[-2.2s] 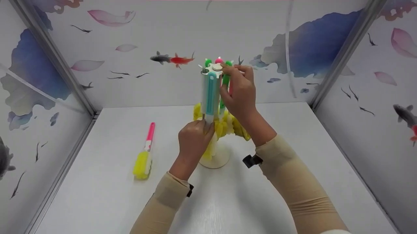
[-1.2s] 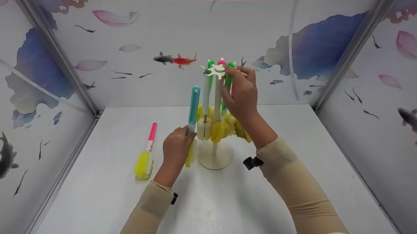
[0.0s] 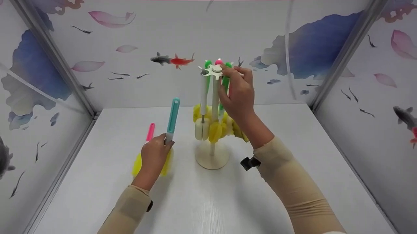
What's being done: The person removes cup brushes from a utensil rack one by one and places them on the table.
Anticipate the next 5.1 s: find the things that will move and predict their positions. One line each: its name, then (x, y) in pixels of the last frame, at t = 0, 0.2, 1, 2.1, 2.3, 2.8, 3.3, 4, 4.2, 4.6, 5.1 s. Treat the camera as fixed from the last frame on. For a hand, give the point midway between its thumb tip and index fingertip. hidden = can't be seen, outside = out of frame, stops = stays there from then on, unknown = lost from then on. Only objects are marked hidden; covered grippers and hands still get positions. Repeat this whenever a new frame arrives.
teal-handled sponge brush: (169, 136) (166, 137) (162, 138) (164, 141) (165, 142) (164, 142) (164, 144) (165, 147) stops

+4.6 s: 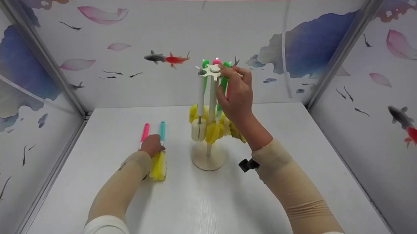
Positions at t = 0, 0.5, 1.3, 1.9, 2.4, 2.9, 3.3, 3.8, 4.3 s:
left hand: (168, 147) (167, 148) (164, 144) (171, 143) (176, 143) (184, 141) (185, 137) (188, 133) (195, 131)

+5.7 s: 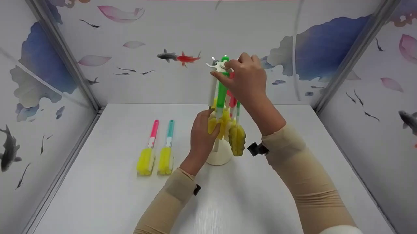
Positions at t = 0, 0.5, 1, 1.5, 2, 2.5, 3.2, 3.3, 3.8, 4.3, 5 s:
green-handled sponge brush: (220, 109) (219, 109) (218, 108) (218, 109) (217, 108) (218, 109) (216, 112) (216, 112) (216, 113) (210, 116) (202, 120)
left hand: (220, 117) (221, 114) (221, 111) (220, 110) (220, 109) (221, 109) (219, 112) (219, 112) (219, 113) (213, 117) (206, 120)
right hand: (222, 72) (222, 70) (223, 69) (225, 72) (236, 70) stops

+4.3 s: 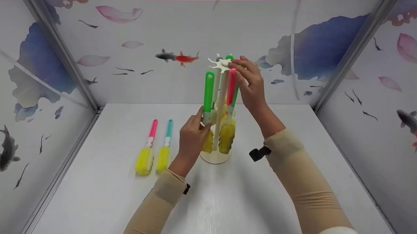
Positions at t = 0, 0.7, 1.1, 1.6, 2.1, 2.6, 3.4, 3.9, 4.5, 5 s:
green-handled sponge brush: (207, 115) (199, 120) (195, 123) (191, 127) (188, 129) (187, 133) (188, 137) (188, 140) (186, 144) (186, 144)
left hand: (211, 116) (204, 120) (201, 124) (198, 128) (195, 130) (194, 132) (194, 135) (195, 138) (193, 142) (192, 143)

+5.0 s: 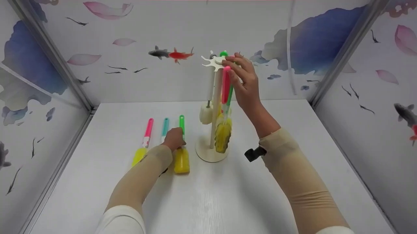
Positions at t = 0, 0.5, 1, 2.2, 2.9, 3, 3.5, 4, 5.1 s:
left hand: (189, 141) (189, 141) (187, 142) (187, 135) (194, 135) (196, 134) (207, 130) (216, 125) (229, 126)

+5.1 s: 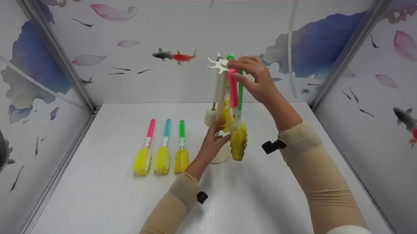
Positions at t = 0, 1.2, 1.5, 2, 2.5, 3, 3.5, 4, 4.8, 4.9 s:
pink-handled sponge brush: (236, 113) (236, 113) (236, 113) (236, 113) (236, 113) (236, 113) (236, 115) (233, 114) (225, 113) (225, 113)
left hand: (230, 127) (231, 129) (229, 130) (232, 132) (237, 131) (241, 125) (245, 126) (238, 122) (230, 122) (228, 121)

